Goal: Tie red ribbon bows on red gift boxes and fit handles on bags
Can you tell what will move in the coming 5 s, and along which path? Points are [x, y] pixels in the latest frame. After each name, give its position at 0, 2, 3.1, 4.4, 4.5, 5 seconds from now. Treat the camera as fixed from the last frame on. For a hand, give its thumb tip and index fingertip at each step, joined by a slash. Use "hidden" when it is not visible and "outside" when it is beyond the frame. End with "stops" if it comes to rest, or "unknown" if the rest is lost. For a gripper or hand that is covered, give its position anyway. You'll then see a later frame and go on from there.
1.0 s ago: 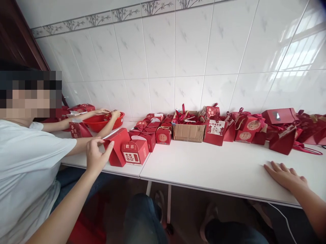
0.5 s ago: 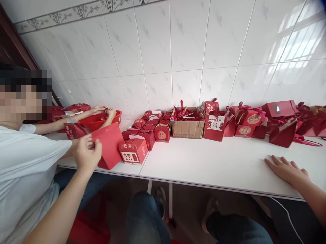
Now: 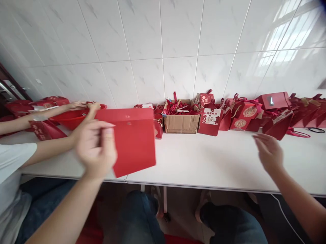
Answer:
red paper gift bag: hidden [172, 136] [177, 138] stops
white illustrated wedding card: hidden [178, 94] [176, 131] [179, 133] stops
right hand: [256, 137]/[256, 133] [180, 102]/[182, 97] [185, 125]/[184, 127] [185, 131]/[186, 125] stops

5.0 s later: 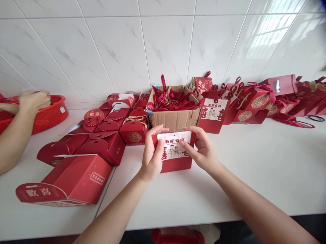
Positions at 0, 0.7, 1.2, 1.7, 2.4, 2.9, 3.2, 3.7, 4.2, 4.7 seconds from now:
red paper gift bag: [175, 155] [175, 154] [174, 155] [173, 157] [172, 156] [181, 151] [183, 150] [182, 146] [182, 142] [182, 142]
white illustrated wedding card: [174, 146] [174, 146] [174, 148] [173, 150] [173, 149] [181, 141] [183, 140] [179, 138] stops
gold handle strap: hidden hidden hidden hidden hidden [231, 98] [193, 157] [175, 176] [178, 183] [178, 185]
left hand: [162, 139]/[162, 127] [164, 139]/[164, 129] [168, 141]/[164, 139] [164, 141]/[162, 144] [165, 142]/[163, 144] [175, 135]/[169, 137] [177, 135]/[171, 138] [179, 148]/[169, 123] [186, 157]/[193, 153] [185, 164]/[188, 160]
right hand: [182, 143]/[184, 132] [182, 142]/[184, 131] [187, 143]/[185, 136] [175, 92]/[175, 92] [176, 88]/[175, 86] [246, 105]/[241, 104] [209, 145]/[208, 143] [190, 165]/[190, 164] [193, 165]/[196, 159] [191, 170]/[195, 163]

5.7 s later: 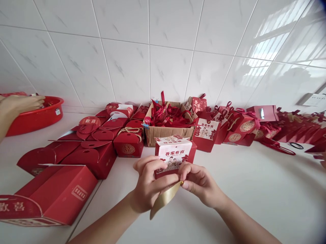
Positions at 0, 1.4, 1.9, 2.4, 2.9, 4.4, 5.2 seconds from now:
red paper gift bag: [175, 161] [175, 168] [175, 169] [173, 170] [176, 170] [176, 172] [177, 174]
white illustrated wedding card: [174, 157] [173, 158] [175, 158] [178, 160] [179, 160] [179, 163] [180, 165]
gold handle strap: [165, 197] [183, 171] [172, 174] [170, 172] [171, 177] [174, 174] [173, 177]
left hand: [174, 179]/[180, 177] [161, 157]/[158, 150] [164, 159]/[154, 150] [166, 158]/[163, 151] [170, 161]/[166, 146] [178, 161]/[171, 154] [180, 164]/[173, 157]
right hand: [182, 185]/[182, 184] [201, 162]/[202, 164] [187, 165]/[188, 166] [185, 165]/[186, 167] [185, 171]/[186, 172] [186, 166]/[187, 167] [185, 164]/[185, 164]

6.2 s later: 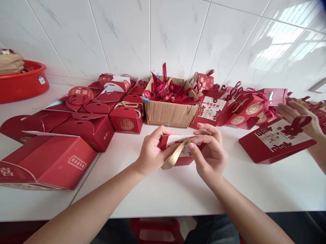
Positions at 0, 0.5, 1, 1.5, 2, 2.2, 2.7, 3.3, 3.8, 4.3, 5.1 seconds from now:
red paper gift bag: [179, 151] [185, 153] [200, 143] [193, 148] [202, 150] [202, 149] [202, 149] [196, 150] [195, 152] [196, 152] [195, 149]
white illustrated wedding card: [182, 145] [187, 145] [202, 138] [197, 148] [207, 153] [206, 153] [207, 154] [201, 155] [200, 156] [201, 157] [202, 152]
gold handle strap: [174, 155] [175, 156] [185, 133] [192, 118] [182, 142] [179, 144] [181, 150] [178, 156] [177, 155] [178, 157] [181, 148]
left hand: [184, 146]/[176, 140] [190, 161]/[177, 131] [169, 132]/[167, 142] [203, 94]/[199, 55] [191, 141]/[196, 140] [193, 142]/[199, 138] [194, 146]/[198, 140] [188, 158]/[194, 156] [187, 157]/[191, 155] [188, 156]/[192, 156] [187, 151]/[188, 145]
right hand: [191, 145]/[191, 143] [191, 138]/[203, 140] [203, 136]/[218, 138] [196, 148]/[210, 149] [197, 152]/[210, 152] [197, 154]/[210, 153] [197, 155]/[211, 154] [196, 157]/[210, 155] [194, 156]/[195, 147] [195, 158]/[192, 151] [194, 154]/[195, 147]

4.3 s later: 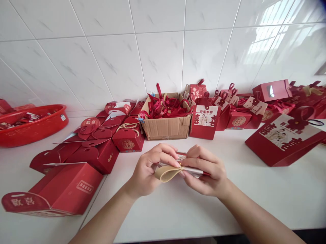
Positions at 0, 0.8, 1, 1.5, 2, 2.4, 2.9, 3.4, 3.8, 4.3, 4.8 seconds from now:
red paper gift bag: [183, 166] [184, 164] [181, 167] [185, 163] [215, 152] [241, 137] [230, 126] [232, 125] [233, 121] [232, 120] [233, 122]
white illustrated wedding card: [189, 170] [192, 165] [187, 170] [184, 158] [219, 142] [244, 127] [233, 117] [239, 117] [236, 116] [233, 115] [235, 117]
gold handle strap: [167, 174] [170, 164] [166, 170] [181, 142] [222, 120] [251, 109] [239, 102] [248, 102] [246, 101] [242, 100] [243, 102]
left hand: [177, 170]/[180, 171] [175, 166]/[173, 160] [177, 171]/[172, 166] [163, 149]/[165, 138] [171, 146]/[169, 144] [173, 147]/[171, 144] [173, 147]/[171, 144] [174, 148]/[171, 144] [175, 149]/[172, 144] [175, 149]/[172, 144] [176, 152]/[173, 146]
right hand: [184, 172]/[178, 166] [184, 167]/[181, 161] [181, 170]/[177, 163] [189, 153]/[188, 150] [225, 132]/[226, 130] [251, 118]/[253, 117] [227, 132]/[241, 122] [226, 132]/[232, 132] [218, 132]/[222, 134] [214, 133]/[220, 135] [213, 135]/[214, 138]

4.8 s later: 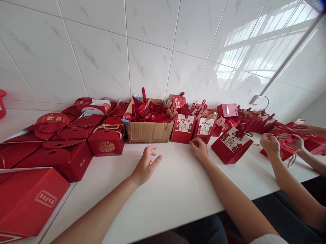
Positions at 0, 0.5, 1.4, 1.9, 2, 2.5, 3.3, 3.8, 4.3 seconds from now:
small red gift box with gold rope handles: [107, 140] [107, 140] [107, 140] [108, 141] [107, 141] [94, 133] [155, 150] [150, 157] [159, 158]
left hand: [160, 154]/[156, 150] [160, 156]/[157, 150] [123, 144]/[99, 132] [125, 142]/[106, 133] [125, 141]/[106, 132] [122, 138]/[90, 132] [152, 155]/[151, 142] [150, 148]/[150, 144] [159, 161]/[158, 141]
right hand: [190, 141]/[190, 143] [182, 149]/[181, 147] [183, 150]/[181, 148] [183, 150]/[181, 149] [183, 150]/[181, 149] [184, 150]/[181, 149] [182, 138]/[181, 138] [160, 158]/[160, 152] [181, 115]/[182, 111]

